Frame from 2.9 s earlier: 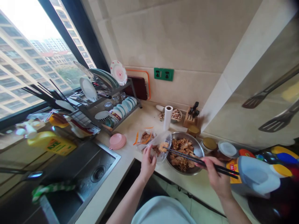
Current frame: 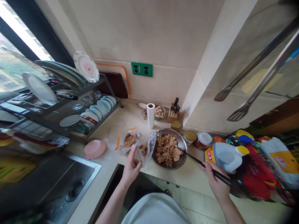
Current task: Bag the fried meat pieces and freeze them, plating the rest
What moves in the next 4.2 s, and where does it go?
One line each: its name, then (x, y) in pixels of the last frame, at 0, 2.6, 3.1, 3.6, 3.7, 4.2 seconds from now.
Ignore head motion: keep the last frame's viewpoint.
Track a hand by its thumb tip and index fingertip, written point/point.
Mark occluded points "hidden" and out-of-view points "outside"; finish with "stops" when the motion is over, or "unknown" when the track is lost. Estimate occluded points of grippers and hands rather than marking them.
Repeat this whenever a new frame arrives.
pair of black chopsticks: (206, 167) (190, 152) (187, 170) (192, 160) (196, 159) (161, 151)
fried meat piece: hidden hidden hidden (165, 152) (167, 149) (141, 148)
right hand: (206, 164)/(203, 164) (193, 150)/(190, 151) (187, 170)/(184, 170) (195, 157)/(192, 159) (202, 155)/(199, 158) (164, 146)/(164, 150)

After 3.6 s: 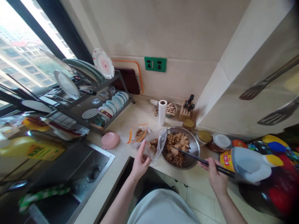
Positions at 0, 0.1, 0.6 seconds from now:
pair of black chopsticks: (206, 163) (210, 163) (173, 150)
fried meat piece: (175, 151) (178, 148) (152, 145)
right hand: (209, 160)/(205, 162) (217, 159)/(214, 161) (176, 146)/(175, 149)

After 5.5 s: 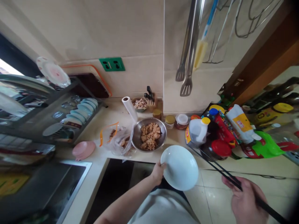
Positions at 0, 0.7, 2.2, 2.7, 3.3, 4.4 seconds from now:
pair of black chopsticks: hidden (173, 137) (207, 177) (187, 165) (181, 162) (211, 175)
pale blue-white plate: (179, 167) (174, 157) (177, 156) stops
fried meat piece: hidden hidden hidden hidden (161, 141) (171, 148)
left hand: (168, 163)/(168, 161) (163, 153)/(162, 153) (142, 150)/(140, 146) (142, 153)/(140, 147) (143, 155)/(140, 147) (140, 153)/(135, 149)

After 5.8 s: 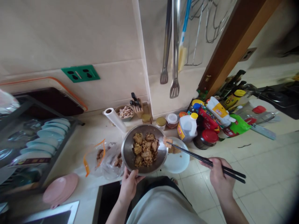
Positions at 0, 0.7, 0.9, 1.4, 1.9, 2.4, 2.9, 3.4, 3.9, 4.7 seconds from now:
pair of black chopsticks: (206, 161) (213, 162) (189, 154) (183, 147) (185, 146) (192, 146) (206, 156) (214, 159) (216, 176) (193, 170)
stainless steel bowl: (145, 149) (144, 150) (147, 150) (151, 153) (153, 154) (152, 157) (146, 168) (150, 164) (144, 162) (154, 164)
fried meat piece: (168, 142) (171, 149) hidden hidden hidden hidden hidden hidden hidden hidden
fried meat piece: hidden (150, 137) (150, 137) (150, 137) (153, 138) (161, 141) (179, 155) (179, 158) (179, 161) (179, 161)
left hand: (139, 169)/(133, 165) (139, 170)/(133, 167) (141, 171)/(135, 167) (143, 172)/(137, 164) (143, 173)/(139, 167) (145, 179)/(139, 175) (145, 193)/(136, 192) (144, 189)/(138, 184) (133, 187)/(129, 179) (142, 186)/(138, 178)
right hand: (213, 158)/(209, 161) (216, 157)/(213, 160) (196, 151)/(194, 153) (189, 145)/(186, 146) (192, 143)/(190, 145) (202, 143)/(198, 146) (211, 151)/(209, 152) (219, 156)/(217, 157) (222, 173)/(218, 173) (200, 167)/(196, 167)

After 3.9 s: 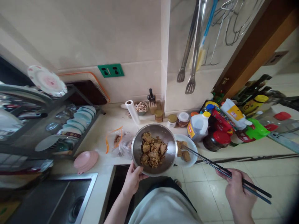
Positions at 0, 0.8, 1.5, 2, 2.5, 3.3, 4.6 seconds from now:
pair of black chopsticks: (224, 172) (201, 162) (199, 153) (198, 166) (210, 163) (209, 172) (220, 157)
stainless steel bowl: (155, 149) (164, 152) (151, 158) (162, 151) (158, 152) (157, 150) (154, 148)
fried meat piece: (163, 149) (168, 147) (180, 145) hidden hidden hidden hidden
left hand: (145, 166)/(141, 161) (152, 168)/(148, 162) (146, 175)/(140, 171) (155, 169)/(150, 162) (152, 170)/(146, 164) (151, 169)/(145, 163) (150, 165)/(144, 163)
right hand: (231, 169)/(227, 169) (208, 160)/(204, 161) (205, 152)/(202, 153) (197, 165)/(194, 164) (218, 161)/(213, 162) (212, 172)/(208, 171) (228, 156)/(222, 157)

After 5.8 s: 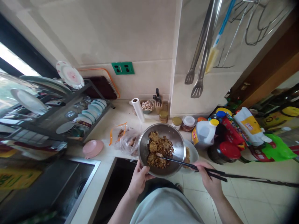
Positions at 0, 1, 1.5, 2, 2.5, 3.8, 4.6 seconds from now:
pair of black chopsticks: (192, 166) (207, 159) (197, 165) (186, 163) (185, 162) (194, 166) (204, 168)
stainless steel bowl: (162, 149) (151, 148) (160, 148) (165, 153) (167, 155) (163, 157) (143, 161)
fried meat piece: hidden hidden hidden hidden (155, 152) (160, 149) (177, 156)
left hand: (151, 166)/(148, 160) (144, 164)/(139, 161) (149, 164)/(146, 158) (152, 169)/(150, 160) (153, 171)/(151, 161) (150, 172)/(147, 162) (133, 177)/(129, 171)
right hand: (196, 165)/(193, 165) (208, 155)/(205, 157) (203, 161)/(200, 162) (192, 162)/(188, 163) (192, 161)/(188, 163) (203, 164)/(198, 165) (210, 165)/(207, 168)

